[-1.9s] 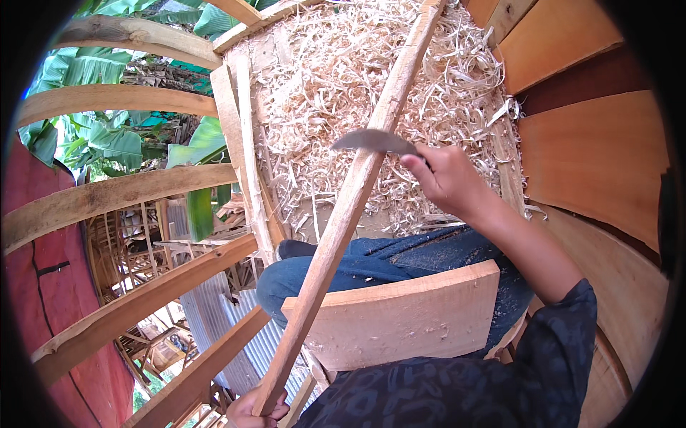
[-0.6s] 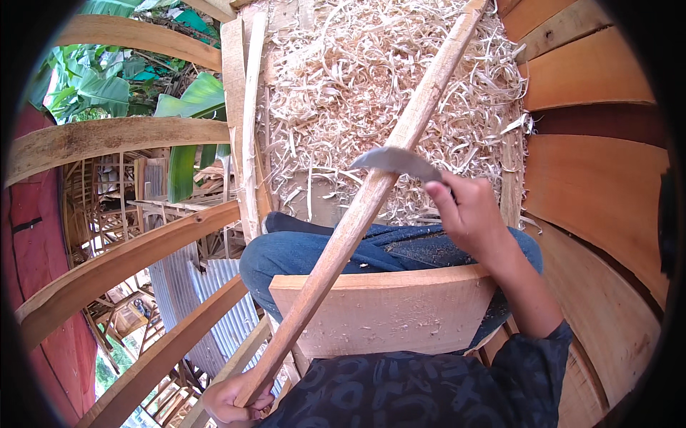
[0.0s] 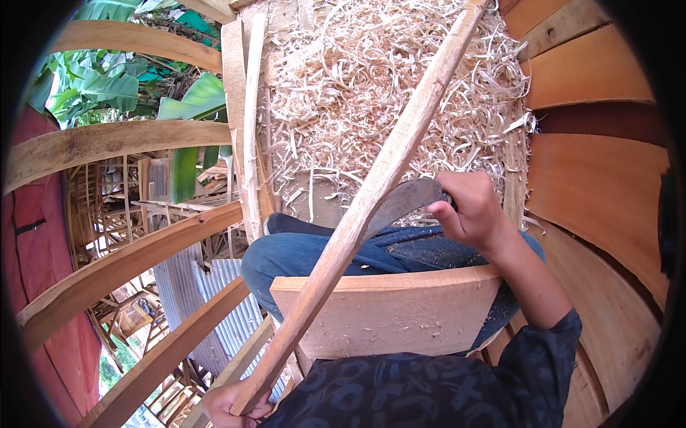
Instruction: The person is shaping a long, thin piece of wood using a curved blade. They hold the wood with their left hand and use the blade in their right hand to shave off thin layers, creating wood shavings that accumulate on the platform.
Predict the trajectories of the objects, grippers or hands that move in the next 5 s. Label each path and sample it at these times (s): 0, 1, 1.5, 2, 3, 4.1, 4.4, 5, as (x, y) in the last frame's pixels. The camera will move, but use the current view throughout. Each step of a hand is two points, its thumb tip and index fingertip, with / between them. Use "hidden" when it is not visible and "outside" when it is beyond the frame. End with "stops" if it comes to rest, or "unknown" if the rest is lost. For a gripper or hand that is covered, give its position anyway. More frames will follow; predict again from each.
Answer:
long thin wooden stick: (364, 205) (358, 212) (362, 214) (369, 218) (364, 236) (390, 230) (402, 269) (392, 334)
curved steel knife: (409, 198) (401, 183) (405, 198) (417, 198) (420, 227) (428, 221) (538, 153) (556, 278)
left hand: (240, 419)/(251, 401) outside/(255, 410) outside/(275, 412) outside/(294, 415) outside/(285, 425) outside/(302, 419) outside/(327, 424) (350, 417)/(344, 391)
right hand: (415, 211)/(445, 202) (415, 197)/(438, 197) (430, 215)/(449, 218) (440, 227)/(452, 232) (440, 246)/(473, 234) (444, 218)/(476, 214) (540, 173)/(546, 202) (535, 280)/(527, 294)

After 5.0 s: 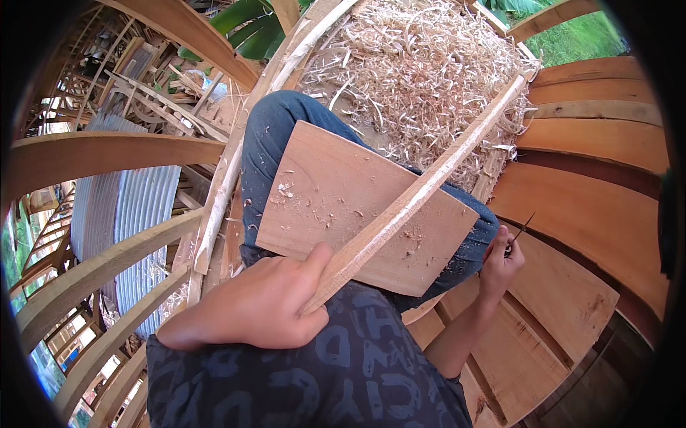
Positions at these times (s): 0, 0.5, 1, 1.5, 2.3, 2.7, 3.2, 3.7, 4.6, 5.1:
long thin wooden stick: (420, 190) (430, 225) (430, 218) (424, 209) (404, 195) (412, 175) (411, 183) (415, 186) (418, 187) (425, 189)
curved steel knife: (521, 230) (390, 283) (448, 230) (422, 231) (345, 274) (404, 196) (346, 249) (374, 219) (360, 251) (356, 266)
left hand: (315, 311)/(318, 270) (347, 339)/(359, 305) (338, 346)/(350, 315) (327, 339)/(341, 306) (296, 347)/(316, 304) (289, 346)/(318, 295) (286, 354)/(320, 305) (294, 351)/(321, 308) (300, 351)/(325, 307) (302, 353)/(326, 311)
right hand: (506, 225)/(492, 244) (389, 290)/(411, 291) (441, 239)/(444, 259) (410, 248)/(425, 259) (359, 276)/(384, 269) (402, 215)/(404, 229) (374, 250)/(379, 250) (387, 242)/(392, 237) (391, 232)/(387, 226) (385, 256)/(383, 262)

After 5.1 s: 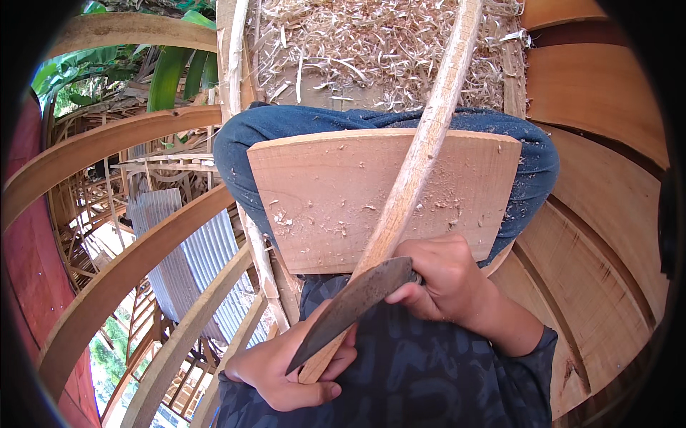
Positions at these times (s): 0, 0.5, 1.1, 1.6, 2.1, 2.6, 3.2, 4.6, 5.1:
long thin wooden stick: (426, 148) (438, 143) (438, 151) (463, 138) (448, 137) (431, 132) (427, 131) (419, 137) (418, 136)
curved steel knife: (360, 296) (394, 245) (385, 283) (458, 175) (461, 149) (440, 132) (444, 108) (412, 195) (411, 207)
left hand: (335, 391)/(348, 348) (347, 386)/(360, 343) (351, 379)/(361, 337) (368, 375)/(377, 337) (359, 377)/(364, 338) (343, 376)/(350, 334) (331, 377)/(341, 333) (344, 341)/(317, 298) (344, 334)/(316, 293)
right hand: (384, 281)/(401, 269) (415, 249)/(430, 241) (396, 285)/(428, 260) (454, 203)/(468, 220) (446, 182)/(470, 194) (428, 174)/(446, 197) (426, 159)/(449, 178) (419, 211)/(458, 213) (419, 224)/(465, 222)

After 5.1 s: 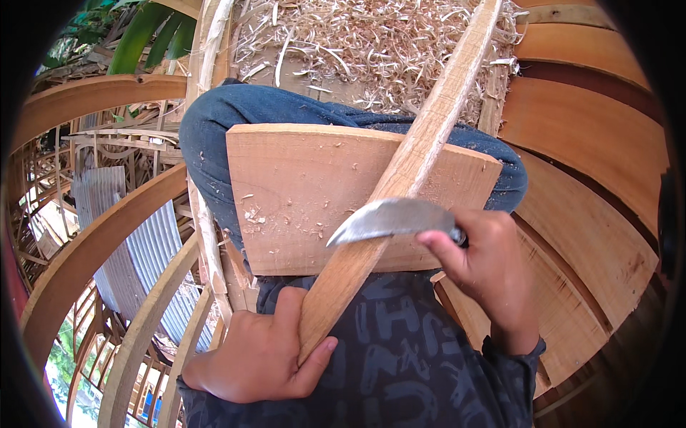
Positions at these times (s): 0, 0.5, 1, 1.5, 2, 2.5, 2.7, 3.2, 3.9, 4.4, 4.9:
long thin wooden stick: (421, 148) (421, 149) (437, 156) (444, 163) (425, 199) (396, 222) (396, 214) (403, 184) (396, 173) (399, 177) (404, 178)
curved steel knife: (402, 217) (431, 172) (496, 100) (509, 169) (499, 205) (464, 225) (451, 225) (423, 226) (374, 258) (396, 271) (402, 261)
left hand: (332, 345)/(298, 302) (334, 344)/(303, 301) (346, 361)/(314, 311) (354, 375)/(333, 322) (343, 379)/(345, 310) (271, 409)/(333, 360) (267, 390)/(338, 366) (336, 366)/(334, 325) (328, 354)/(323, 295) (323, 372)/(325, 320) (326, 369)/(328, 308)
right hand: (414, 236)/(451, 235) (431, 200)/(471, 216) (502, 128)/(512, 168) (479, 177)/(477, 209) (461, 209)/(455, 230) (433, 231)/(438, 246) (420, 234)/(426, 249) (391, 240)/(398, 245) (375, 277)/(415, 265) (405, 281)/(445, 266) (408, 266)/(457, 256)

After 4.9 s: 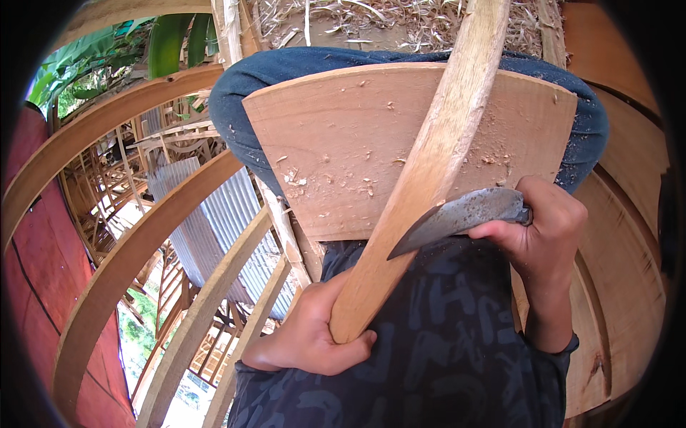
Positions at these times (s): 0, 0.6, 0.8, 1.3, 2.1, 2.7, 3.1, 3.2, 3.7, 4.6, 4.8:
long thin wooden stick: (456, 112) (472, 123) (483, 130) (499, 149) (536, 157) (548, 142) (537, 172) (537, 175) (539, 175) (558, 165) (573, 170)
curved steel knife: (463, 214) (455, 236) (479, 238) (437, 311) (483, 306) (638, 192) (509, 288) (562, 208) (504, 299) (524, 287) (556, 259)
left hand: (368, 339)/(377, 270) (388, 338)/(394, 281) (388, 357)/(394, 304) (384, 387)/(401, 322) (423, 398)/(414, 344) (420, 395)/(420, 329) (416, 399)/(413, 357) (418, 405)/(415, 364) (416, 409)/(417, 366) (425, 412)/(421, 371) (434, 418)/(433, 372)
right hand: (468, 221)/(530, 209) (452, 255)/(518, 239) (474, 253)/(542, 241) (449, 321)/(515, 291) (491, 326)/(539, 299) (630, 210)/(619, 239) (493, 304)/(555, 275) (564, 231)/(586, 243) (485, 327)/(550, 290) (507, 315)/(574, 279) (544, 289)/(594, 262)

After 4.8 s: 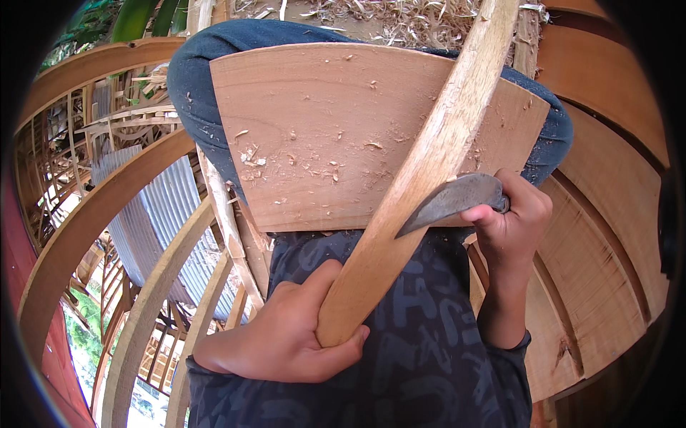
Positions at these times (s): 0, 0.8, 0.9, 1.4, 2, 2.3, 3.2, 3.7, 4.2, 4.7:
long thin wooden stick: (456, 120) (469, 124) (479, 96) (468, 106) (467, 114) (472, 117) (477, 125) (484, 106) (481, 116) (471, 107)
curved steel knife: (458, 197) (553, 98) (603, 142) (522, 166) (426, 228) (438, 215) (466, 186) (567, 137) (531, 101) (435, 233)
left hand: (368, 338)/(357, 286) (375, 355)/(377, 294) (370, 359)/(374, 298) (319, 363)/(353, 326) (361, 355)/(397, 254) (358, 353)/(399, 276) (375, 361)/(402, 303) (355, 356)/(382, 312) (367, 361)/(415, 297) (375, 362)/(392, 316)
right hand: (445, 213)/(500, 206) (554, 130)/(557, 172) (584, 142)/(575, 184) (520, 179)/(505, 185) (419, 252)/(488, 228) (436, 219)/(498, 208) (452, 210)/(511, 199) (550, 148)/(542, 176) (538, 131)/(539, 168) (435, 262)/(492, 224)

